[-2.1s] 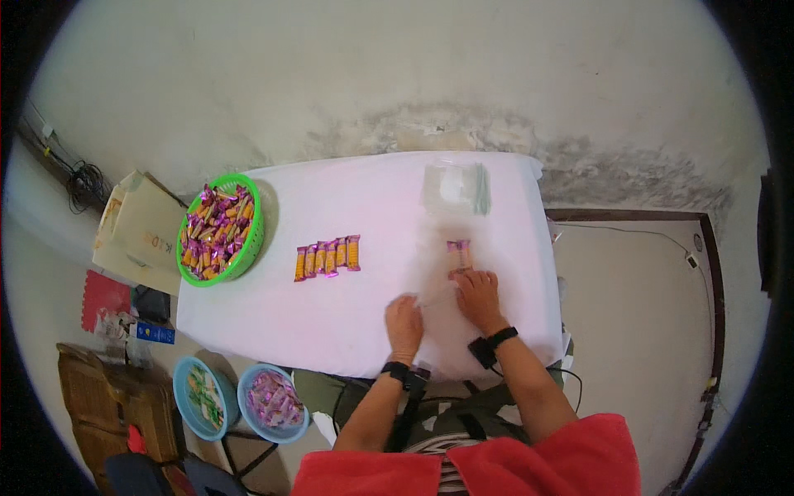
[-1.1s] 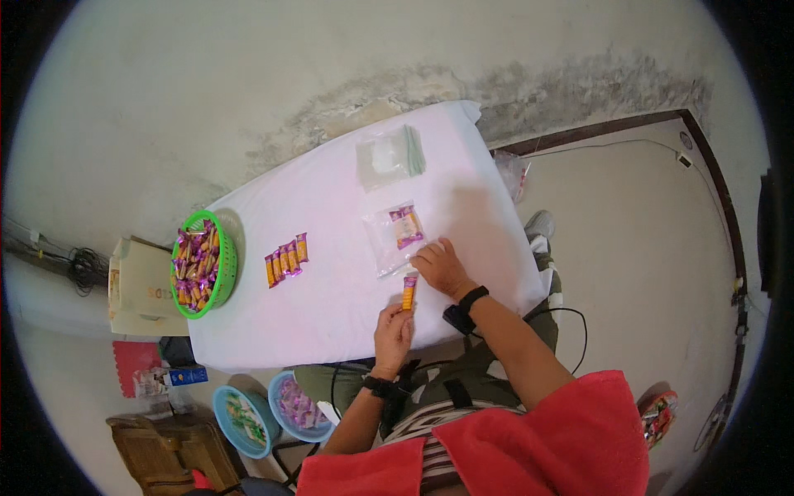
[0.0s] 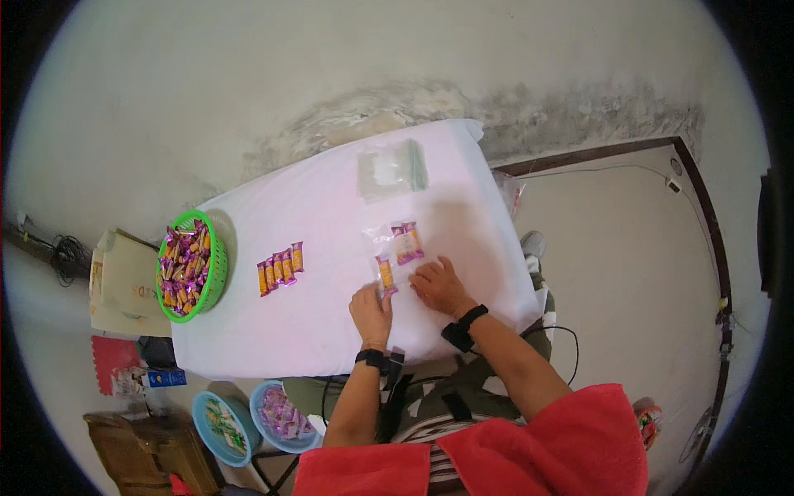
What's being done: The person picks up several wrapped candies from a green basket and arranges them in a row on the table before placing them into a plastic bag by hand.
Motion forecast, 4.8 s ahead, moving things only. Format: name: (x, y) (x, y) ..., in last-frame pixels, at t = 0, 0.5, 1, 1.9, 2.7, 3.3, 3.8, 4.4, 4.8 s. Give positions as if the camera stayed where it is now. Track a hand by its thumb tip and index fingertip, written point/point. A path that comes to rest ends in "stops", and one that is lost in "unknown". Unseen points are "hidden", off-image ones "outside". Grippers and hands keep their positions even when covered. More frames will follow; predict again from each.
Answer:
purple and orange wrapped candy: (386, 274) (387, 264) (388, 245) (389, 249) stops
purple and orange wrapped candy: (296, 257) (296, 257) (296, 257) (300, 255) (406, 305) (384, 283) (385, 274) (382, 255) (383, 256)
left hand: (388, 296)/(377, 286) (391, 294)/(389, 291) (397, 294)/(395, 292) (318, 270)/(311, 259) (409, 330)/(412, 318) (392, 301)/(388, 289) (392, 300)/(391, 294) (399, 303)/(397, 297) (400, 301)/(397, 297)
right hand: (416, 288)/(413, 281) (399, 287)/(395, 279) (411, 270)/(402, 263) (431, 285)/(427, 277) (415, 285)/(413, 282) (420, 289)/(415, 286) (400, 291)/(392, 278) (396, 273)/(397, 269) (426, 277)/(421, 266)

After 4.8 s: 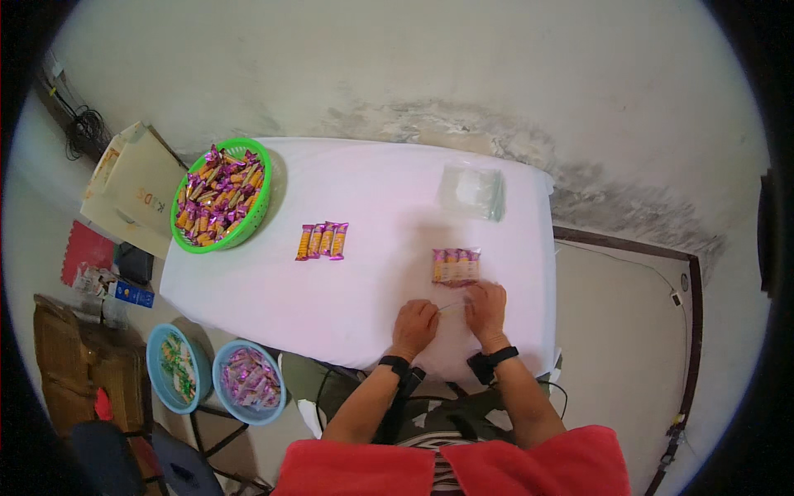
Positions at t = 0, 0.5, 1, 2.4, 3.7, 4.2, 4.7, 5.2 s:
purple and orange wrapped candy: (337, 241) (339, 239) (371, 270) (454, 322) (447, 293) (452, 291) hidden hidden
left hand: (434, 315)/(433, 310) (343, 258)/(341, 257) (369, 293)/(372, 288) (430, 307)/(429, 304) (443, 317)/(443, 314) (445, 316)/(445, 314) (438, 303)/(437, 301) (453, 312)/(451, 306)
right hand: (466, 300)/(467, 289) (463, 308)/(466, 302) (453, 329)/(455, 317) (450, 339)/(458, 337) (442, 296)/(441, 291) (450, 290)/(445, 285) (454, 297)/(454, 292) (348, 268)/(345, 249)

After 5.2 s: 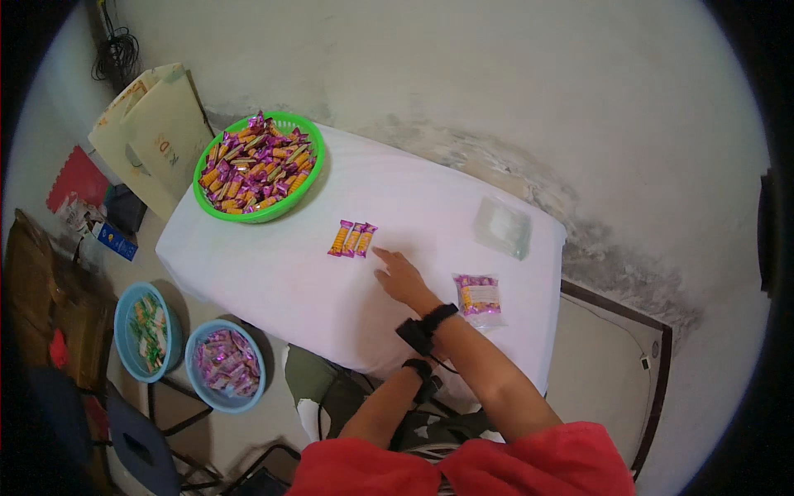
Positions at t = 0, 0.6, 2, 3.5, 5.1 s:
purple and orange wrapped candy: (365, 241) (380, 244) (470, 308) hidden hidden
purple and orange wrapped candy: (352, 239) (352, 239) (352, 239) (352, 239) (488, 348)
left hand: (462, 335)/(461, 329) (466, 336)/(467, 327) (450, 324)/(453, 318) (450, 327)/(456, 321) (453, 325)/(461, 307)
right hand: (377, 274)/(377, 254) (375, 269)/(377, 260) (462, 327)/(462, 320) (467, 329)/(462, 324) (481, 364)/(468, 360)

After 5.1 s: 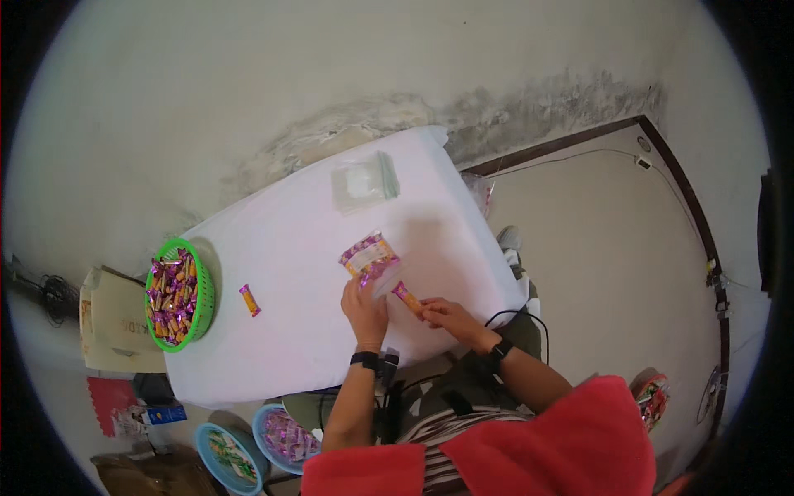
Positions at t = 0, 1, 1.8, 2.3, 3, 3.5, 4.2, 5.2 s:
purple and orange wrapped candy: (411, 301) (382, 270) (382, 250) (376, 248) hidden hidden hidden hidden
purple and orange wrapped candy: (251, 300) (251, 300) (251, 300) (251, 300) (251, 300) (269, 303) (355, 328) (415, 303)
left hand: (382, 297)/(371, 280) (378, 281)/(376, 268) (381, 284)/(382, 268) (381, 284)/(382, 269) (345, 289)/(329, 270) (279, 313)/(276, 306) (363, 349)/(360, 340) (382, 306)/(377, 289)
right hand: (425, 314)/(417, 316) (388, 290)/(385, 283) (387, 265)/(393, 250) (385, 273)/(381, 254) (420, 279)/(417, 269) (423, 303)/(421, 297) (372, 345)/(368, 325) (431, 308)/(430, 311)

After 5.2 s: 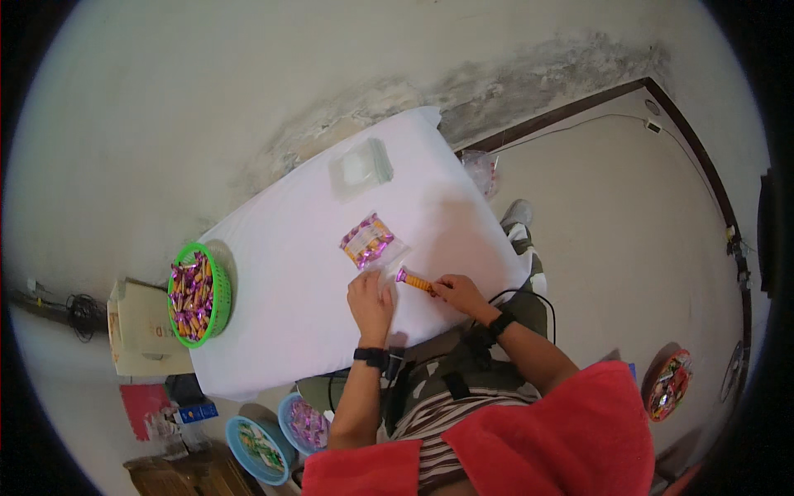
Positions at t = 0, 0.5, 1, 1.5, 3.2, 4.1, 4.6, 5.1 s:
clear plastic zip bag with candies: (372, 244) (374, 241) (374, 242) (373, 242) (368, 240) (365, 244) (371, 250) (391, 274)
purple and orange wrapped candy: (417, 283) (412, 273) (407, 270) (394, 252) (386, 229) (381, 232) (383, 237) (404, 265)
left hand: (384, 288)/(377, 272) (390, 266)/(384, 250) (385, 266)/(384, 262) (384, 267)/(383, 263) (385, 265)/(382, 242) (370, 279)/(368, 255) (371, 290)/(365, 273) (387, 306)/(382, 300)
right hand: (434, 287)/(434, 290) (421, 279)/(420, 284) (418, 279)/(417, 284) (401, 260)/(396, 268) (393, 258)/(393, 251) (391, 265)/(384, 251) (407, 270)/(395, 261) (417, 292)/(413, 288)

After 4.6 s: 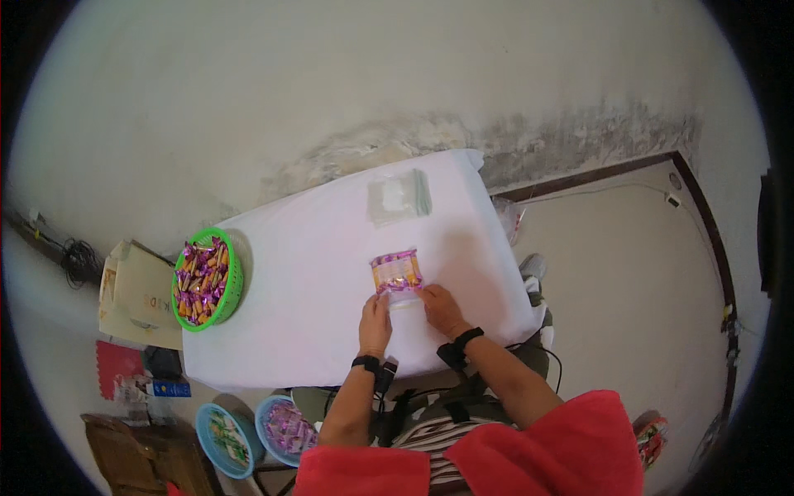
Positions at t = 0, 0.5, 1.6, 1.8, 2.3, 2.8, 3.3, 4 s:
clear plastic zip bag with candies: (397, 277) (414, 302) (419, 313) (421, 315) (416, 320) (421, 320) (419, 325) (432, 319)
purple and orange wrapped candy: (414, 267) (434, 293) hidden hidden hidden hidden hidden hidden
left hand: (388, 314)/(386, 297) (401, 332)/(397, 326) (409, 331)/(389, 304) (409, 331)/(391, 307) (401, 327)/(396, 314) (389, 323)/(392, 319) (384, 324)/(389, 325) (435, 320)/(428, 308)
right hand: (426, 302)/(417, 291) (434, 325)/(432, 321) (438, 308)/(439, 300) (439, 313)/(439, 301) (438, 316)/(436, 302) (443, 307)/(442, 303) stops

